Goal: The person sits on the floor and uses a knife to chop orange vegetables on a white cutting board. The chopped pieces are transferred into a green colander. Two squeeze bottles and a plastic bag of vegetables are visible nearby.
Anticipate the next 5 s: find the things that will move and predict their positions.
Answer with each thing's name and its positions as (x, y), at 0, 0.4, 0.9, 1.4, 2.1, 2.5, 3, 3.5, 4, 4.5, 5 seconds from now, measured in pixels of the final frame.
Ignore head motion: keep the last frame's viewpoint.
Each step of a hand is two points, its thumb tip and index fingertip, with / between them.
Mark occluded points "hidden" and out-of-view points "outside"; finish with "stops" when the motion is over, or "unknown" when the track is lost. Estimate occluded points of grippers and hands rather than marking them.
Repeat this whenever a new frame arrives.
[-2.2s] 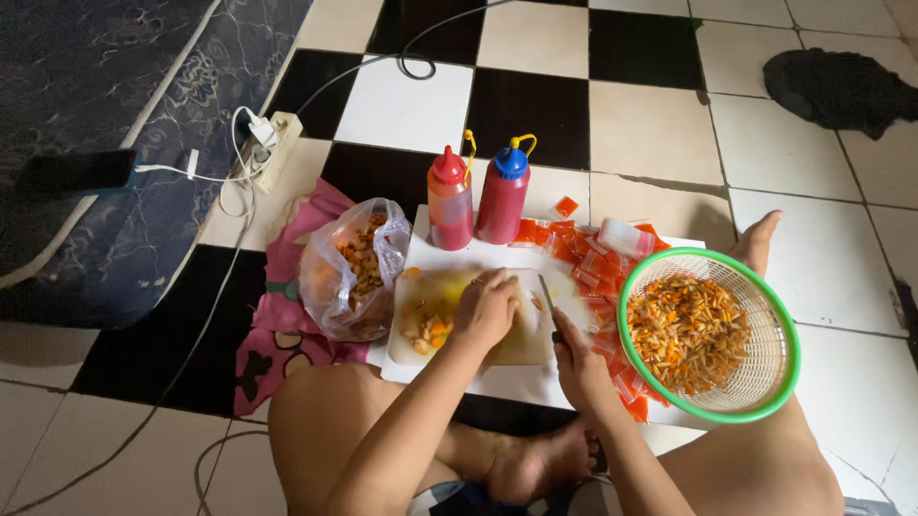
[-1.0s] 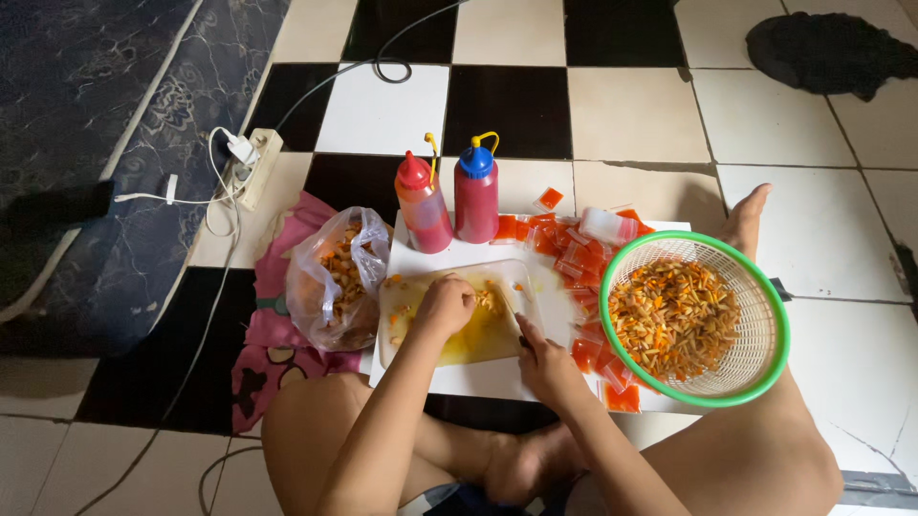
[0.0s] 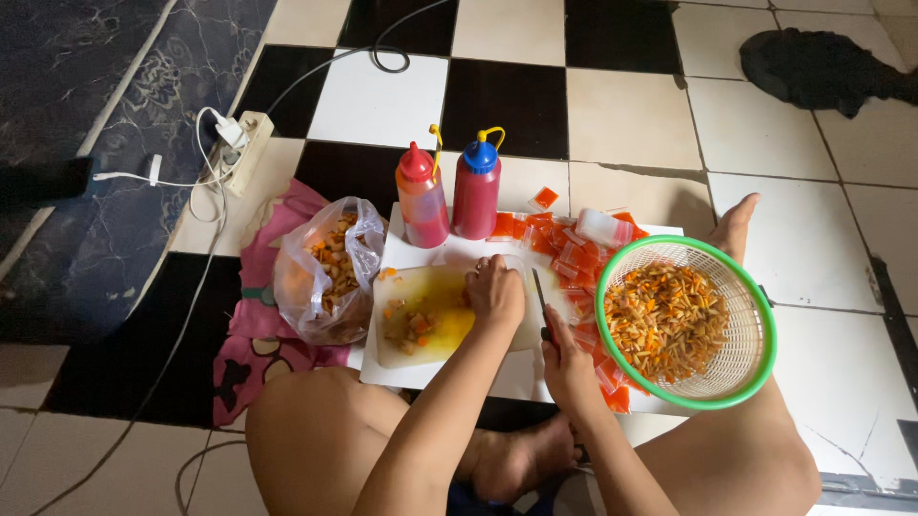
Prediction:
kitchen knife with red and black handle: (544, 315) (523, 327) (511, 346) (501, 345) (681, 330) (688, 330) (538, 326) (489, 335) (504, 347) (495, 352) (667, 332)
handful of chopped vegetable strips: (468, 298) (483, 298) (483, 300) (478, 294) (636, 291) hidden hidden hidden hidden hidden hidden
left hand: (513, 285)/(510, 287) (468, 288)/(463, 285) (487, 311)/(485, 285) (471, 297)/(477, 290) (631, 290)/(636, 278) (629, 314)/(649, 293) (479, 280)/(488, 269) (462, 328)/(459, 284) (469, 343)/(468, 319) (471, 312)/(477, 310) (644, 268)/(647, 273)
right hand: (545, 344)/(547, 305) (525, 353)/(523, 317) (514, 367)/(512, 331) (508, 362)/(503, 324) (680, 363)/(686, 312) (682, 364)/(697, 319) (544, 363)/(543, 319) (497, 356)/(489, 321) (512, 370)/(508, 337) (506, 379)/(499, 339) (674, 368)/(676, 316)

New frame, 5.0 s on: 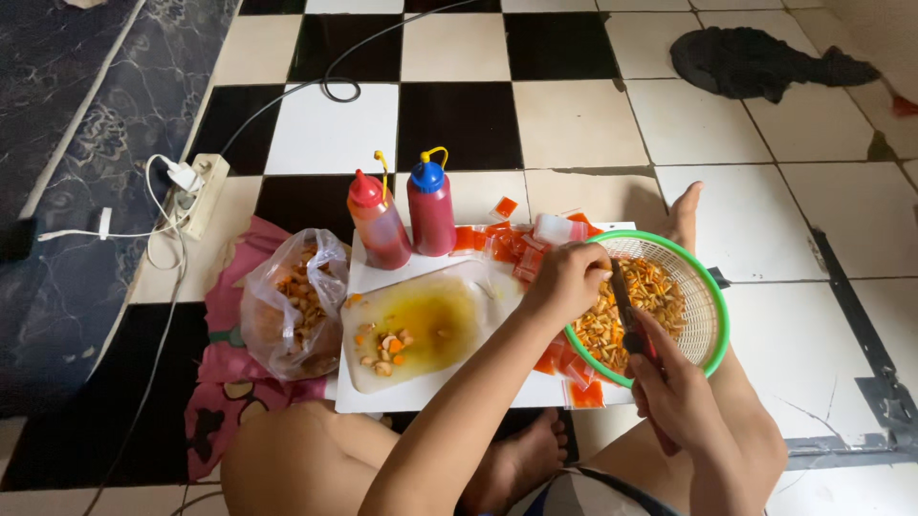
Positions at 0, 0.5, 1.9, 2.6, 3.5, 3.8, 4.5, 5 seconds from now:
kitchen knife with red and black handle: (630, 327) (603, 327) (531, 329) (573, 312) (479, 349) (467, 354) (473, 349) (457, 345)
handful of orange and pale vegetable pieces: (387, 348) (387, 348) (387, 348) (387, 348) (399, 332) (422, 322) (434, 321) (438, 319)
left hand: (602, 268)/(605, 272) (533, 305)/(538, 299) (487, 308)/(489, 304) (526, 301)/(535, 285) (401, 341)/(398, 331) (417, 331)/(421, 330) (435, 324)/(435, 321) (431, 325)/(436, 327)
right hand: (640, 361)/(636, 311) (610, 355)/(606, 311) (543, 359)/(536, 316) (579, 342)/(577, 300) (493, 377)/(482, 338) (483, 383)/(470, 345) (490, 375)/(479, 336) (476, 372)/(460, 339)

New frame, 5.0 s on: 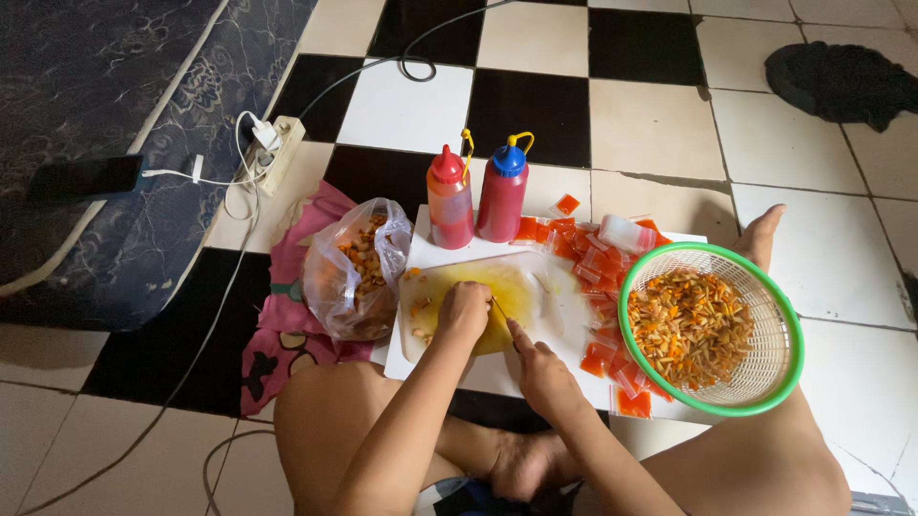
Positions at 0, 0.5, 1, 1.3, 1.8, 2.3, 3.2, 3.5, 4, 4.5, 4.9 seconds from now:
right hand: (525, 357)/(512, 323) (533, 375)/(522, 339) (510, 353)/(499, 308) (528, 377)/(518, 339) (496, 345)/(496, 309) (526, 373)/(515, 331) (532, 373)/(520, 331) (518, 363)/(505, 326) (501, 365)/(507, 327) (508, 369)/(506, 332) (514, 362)/(502, 324)

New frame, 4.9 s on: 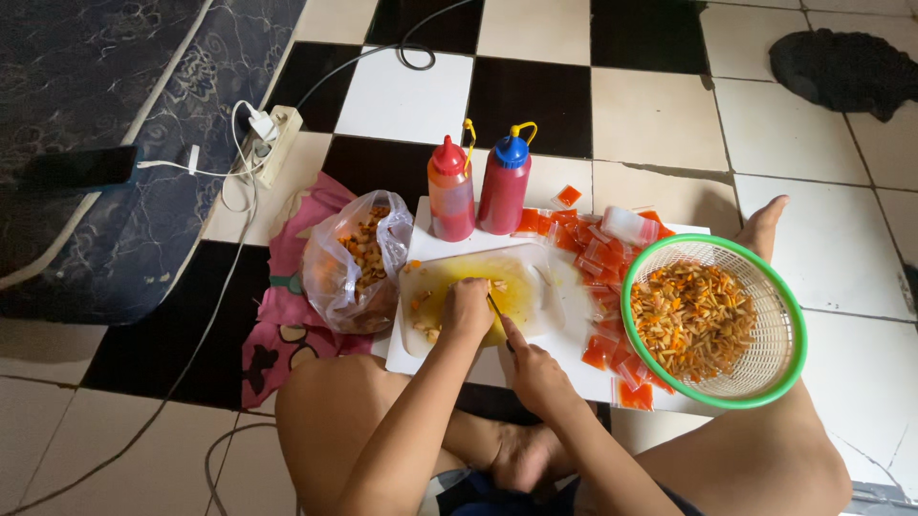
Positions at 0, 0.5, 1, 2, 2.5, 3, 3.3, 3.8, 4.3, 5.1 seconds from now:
kitchen knife with red and black handle: (503, 325) (514, 340) (503, 319) (517, 317) (506, 333) (519, 324) (501, 327) (519, 344) (516, 315) (498, 328)
left hand: (483, 303)/(485, 300) (482, 301)/(485, 297) (483, 303)/(486, 297) (459, 304)/(458, 298) (461, 310)/(462, 300) (467, 310)/(467, 297) (477, 299)/(479, 297) (474, 297)/(477, 298) (472, 301)/(474, 298) (466, 298)/(468, 301)
right hand: (518, 355)/(504, 317) (532, 378)/(518, 335) (514, 348)/(504, 309) (527, 347)/(516, 306) (520, 361)/(504, 322) (529, 356)/(520, 314) (512, 355)/(502, 320) (538, 375)/(519, 335) (527, 347)/(516, 307) (521, 376)/(503, 325)

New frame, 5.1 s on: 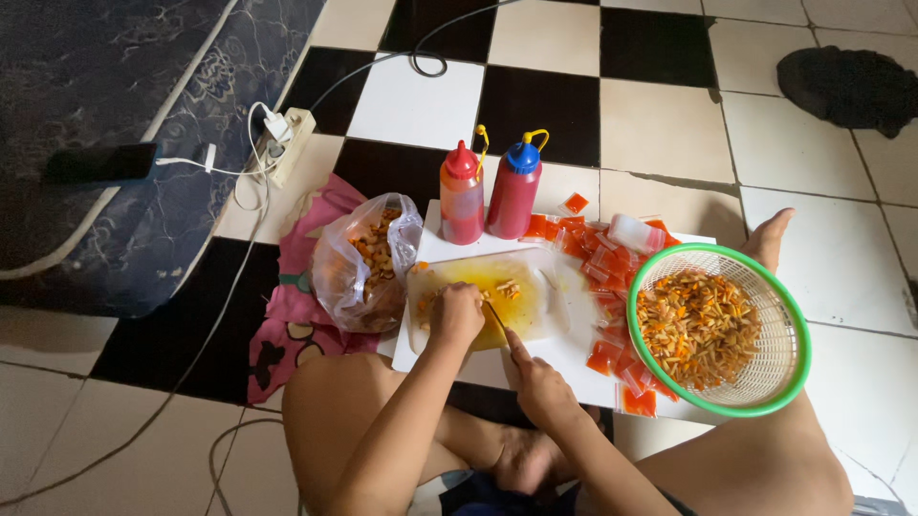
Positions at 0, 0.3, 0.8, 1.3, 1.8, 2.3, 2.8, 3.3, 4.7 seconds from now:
right hand: (527, 380)/(510, 329) (518, 358)/(507, 323) (520, 379)/(507, 334) (501, 355)/(492, 316) (534, 379)/(520, 336) (513, 358)/(511, 323) (509, 371)/(504, 330) (494, 358)/(497, 322) (524, 380)/(505, 335)

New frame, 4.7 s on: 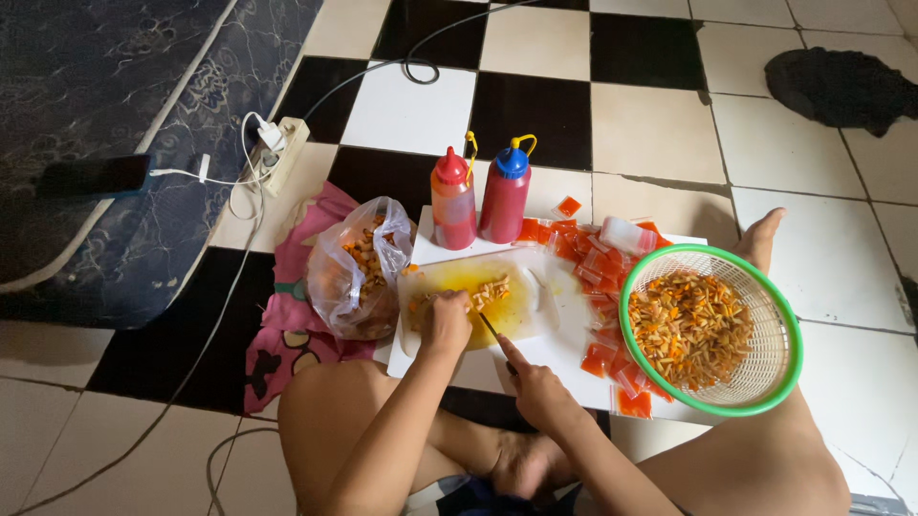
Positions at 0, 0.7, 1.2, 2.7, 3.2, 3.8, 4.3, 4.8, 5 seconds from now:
kitchen knife with red and black handle: (499, 341) (497, 343) (481, 328) (515, 319) (514, 329) (634, 309) (738, 331) (581, 321) (534, 329)
handful of orange and pale vegetable pieces: (491, 292) (491, 292) (491, 292) (489, 301) (494, 303) (628, 261) (702, 317) hidden hidden
left hand: (456, 315)/(465, 304) (457, 314)/(465, 310) (459, 310)/(463, 310) (495, 321)/(495, 296) (497, 310)/(497, 300) (608, 274)/(614, 259) (672, 331)/(680, 314) (537, 297)/(541, 290) (503, 303)/(505, 291)
right hand: (521, 381)/(501, 335) (521, 385)/(501, 338) (491, 364)/(484, 322) (520, 345)/(515, 314) (519, 360)/(514, 319) (629, 338)/(634, 286) (736, 370)/(747, 323) (580, 359)/(579, 309) (540, 363)/(535, 321)

